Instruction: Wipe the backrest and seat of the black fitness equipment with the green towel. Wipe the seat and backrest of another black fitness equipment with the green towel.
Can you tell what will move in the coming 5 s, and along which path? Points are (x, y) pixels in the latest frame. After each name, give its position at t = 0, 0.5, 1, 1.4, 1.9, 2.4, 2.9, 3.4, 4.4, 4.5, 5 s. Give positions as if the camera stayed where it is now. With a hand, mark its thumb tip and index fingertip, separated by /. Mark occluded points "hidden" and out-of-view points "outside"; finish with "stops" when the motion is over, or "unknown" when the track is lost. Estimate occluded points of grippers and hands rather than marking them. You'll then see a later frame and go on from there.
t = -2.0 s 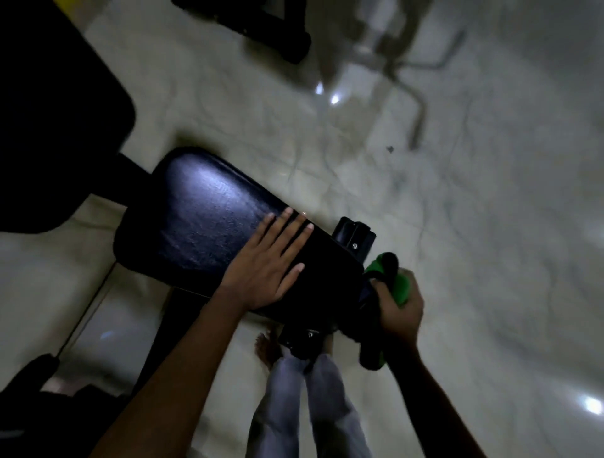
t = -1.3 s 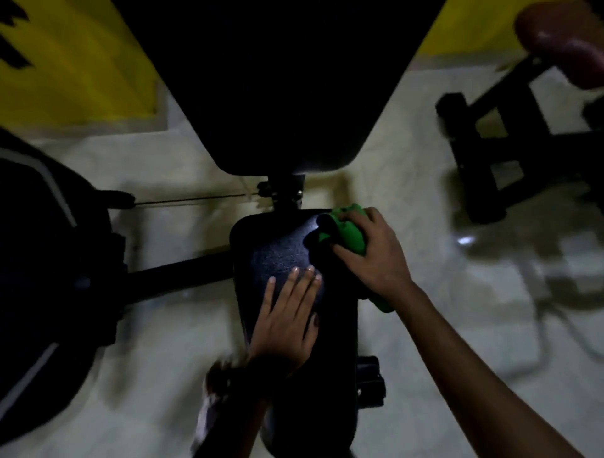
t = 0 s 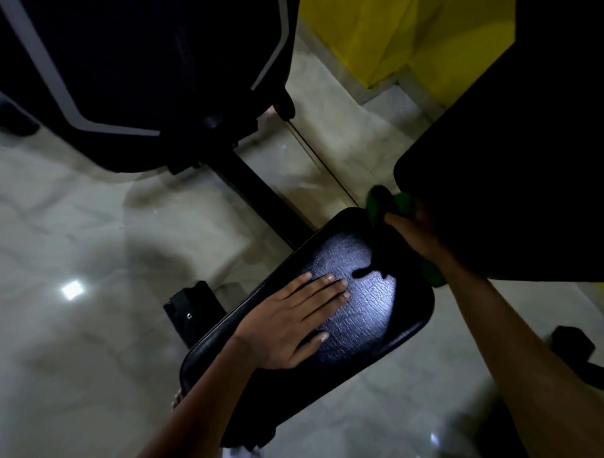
green and black towel: (396, 227) (358, 202) (304, 222) (294, 226) (257, 265) (222, 299) (171, 329) outside hidden hidden hidden
left hand: (325, 330)/(342, 287) (313, 330)/(313, 290) (262, 370)/(254, 327) (262, 371)/(254, 328) (261, 373)/(255, 331) (256, 379)/(252, 341) (208, 408)/(216, 382) outside unknown
right hand: (382, 216)/(385, 211) (330, 211)/(335, 196) (274, 249)/(283, 222) (281, 246)/(285, 217) (255, 281)/(258, 271) (225, 310)/(222, 310) (160, 336)/(153, 328) outside unknown

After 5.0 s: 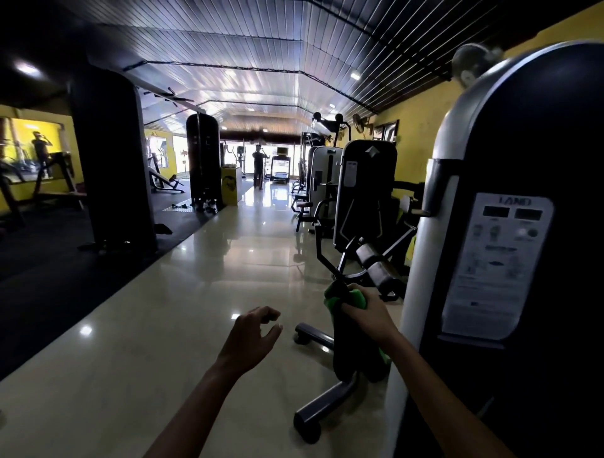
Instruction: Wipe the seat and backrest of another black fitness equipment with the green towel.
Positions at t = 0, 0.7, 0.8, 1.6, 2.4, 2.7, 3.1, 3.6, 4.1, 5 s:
green and black towel: (353, 329) (313, 257) (307, 245) (317, 220) (343, 220) (355, 219) (362, 224) (357, 219) (369, 222) (370, 226)
left hand: (280, 324)/(279, 314) (265, 248)/(265, 244) (263, 237)/(264, 234) (286, 213)/(287, 210) (331, 214)/(334, 214) (342, 215)/(345, 215) (352, 224)/(356, 223) (358, 218)/(363, 217) (374, 219)/(379, 219) (388, 229)/(390, 235)
right hand: (339, 309)/(338, 302) (306, 244)/(305, 239) (301, 235)/(301, 230) (315, 213)/(315, 210) (346, 216)/(345, 212) (357, 217)/(356, 213) (365, 221)/(365, 218) (363, 217)/(363, 214) (375, 220)/(375, 217) (376, 224)/(377, 223)

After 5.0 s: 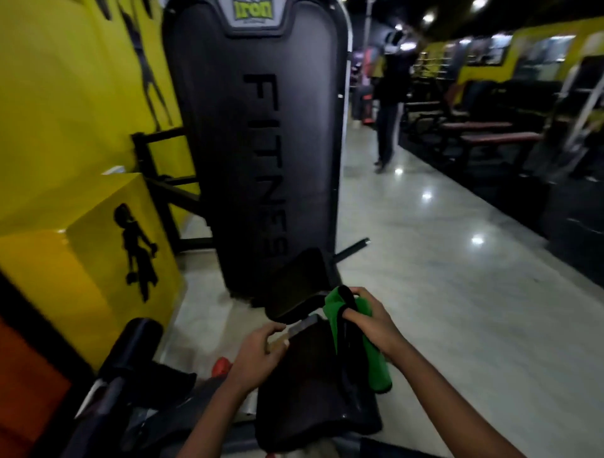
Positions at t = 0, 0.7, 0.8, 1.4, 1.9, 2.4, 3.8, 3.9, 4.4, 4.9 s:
green and black towel: (357, 338) (351, 352) (355, 360) (359, 359) (355, 336) (356, 347) (366, 448) (373, 444) (393, 417) (390, 389)
left hand: (290, 339)/(287, 326) (321, 342)/(316, 325) (325, 342)/(316, 322) (323, 344)/(316, 325) (322, 345)/(316, 326) (324, 341)/(318, 327) (344, 362)/(359, 364) (343, 361)/(358, 362) (359, 358)/(361, 352) (362, 350)/(346, 324)
right hand: (339, 313)/(337, 297) (337, 359)/(358, 336) (339, 368)/(359, 334) (347, 360)/(355, 347) (345, 332)/(355, 320) (343, 333)/(356, 322) (386, 425)/(386, 434) (390, 408)/(393, 422) (384, 376)/(379, 382) (374, 366)/(371, 365)

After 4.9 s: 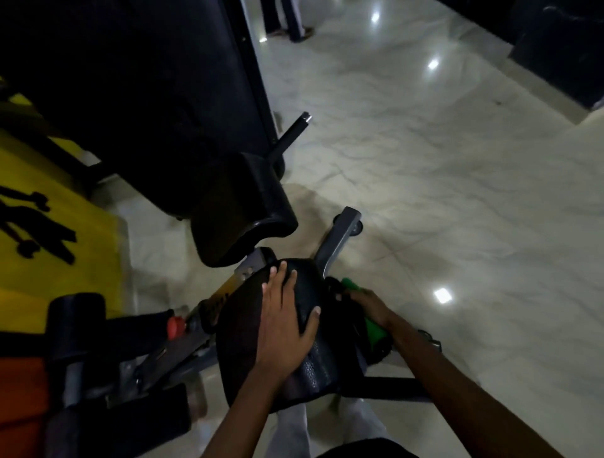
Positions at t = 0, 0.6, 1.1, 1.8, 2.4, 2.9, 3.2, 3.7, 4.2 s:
green and black towel: (362, 317) (336, 270) (296, 250) (304, 258) (312, 353) (272, 392) (292, 380) (274, 370) (282, 356)
left hand: (319, 302)/(293, 267) (314, 302)/(260, 270) (312, 302)/(259, 272) (273, 307)/(264, 270) (266, 296)/(282, 279) (266, 299)/(304, 282) (266, 296)/(306, 282) (270, 294)/(299, 282) (268, 289)/(297, 282)
right hand: (340, 294)/(336, 298) (315, 259)/(315, 261) (270, 256)/(278, 259) (286, 252)/(292, 247) (285, 344)/(315, 322) (237, 388)/(265, 359) (268, 361)/(297, 345) (260, 355)/(278, 331) (265, 343)/(287, 322)

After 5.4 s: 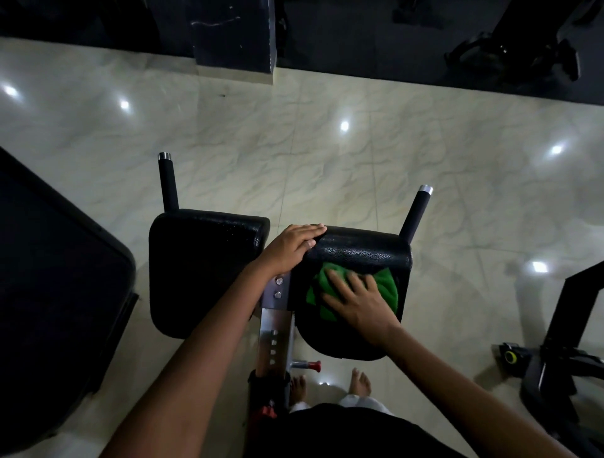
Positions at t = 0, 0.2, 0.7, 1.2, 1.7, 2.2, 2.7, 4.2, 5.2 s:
green and black towel: (351, 293) (350, 285) (341, 283) (335, 300) (332, 314) (336, 321) (365, 327) (430, 280) (422, 309)
left hand: (310, 241)/(322, 227) (311, 240)/(322, 227) (310, 240)/(324, 230) (309, 240)/(323, 227) (320, 263)/(320, 230) (316, 271)/(321, 237) (317, 271)/(322, 237) (390, 279)/(385, 242) (387, 282)/(390, 242)
right hand: (338, 319)/(322, 296) (335, 297)/(321, 282) (323, 296)/(312, 287) (321, 320)/(309, 309) (320, 341)/(314, 336) (332, 348)/(331, 349) (365, 361)/(366, 358) (422, 271)/(425, 253) (416, 299)/(417, 285)

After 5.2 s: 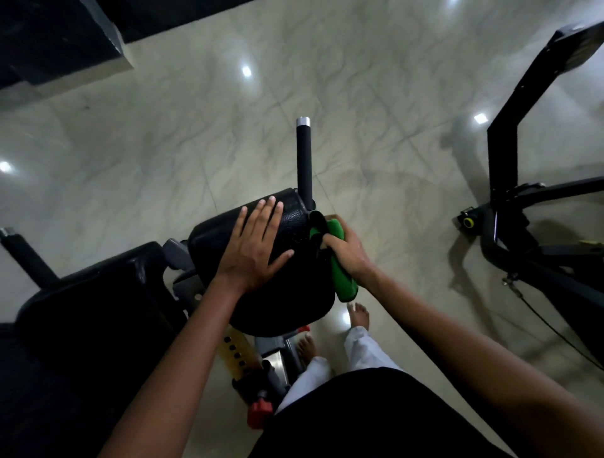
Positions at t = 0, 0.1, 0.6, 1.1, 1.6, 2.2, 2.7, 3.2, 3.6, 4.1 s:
green and black towel: (334, 255) (340, 275) (328, 259) (244, 208) (187, 265) (180, 283) (199, 321) (209, 333) (247, 350) (235, 351)
left hand: (291, 247)/(276, 206) (288, 250)/(275, 209) (258, 265)/(245, 229) (245, 264)/(220, 238) (271, 284)/(238, 291) (273, 280)/(241, 295) (269, 288)/(250, 308) (270, 288)/(259, 319) (292, 292)/(284, 322) (310, 344)/(297, 360)
right hand: (325, 249)/(320, 234) (329, 264)/(326, 253) (315, 244)/(312, 228) (235, 220)/(214, 215) (204, 286)/(187, 292) (205, 303)/(206, 312) (219, 331)/(219, 333) (237, 341)/(235, 341) (258, 345)/(262, 348) (250, 348)/(242, 356)

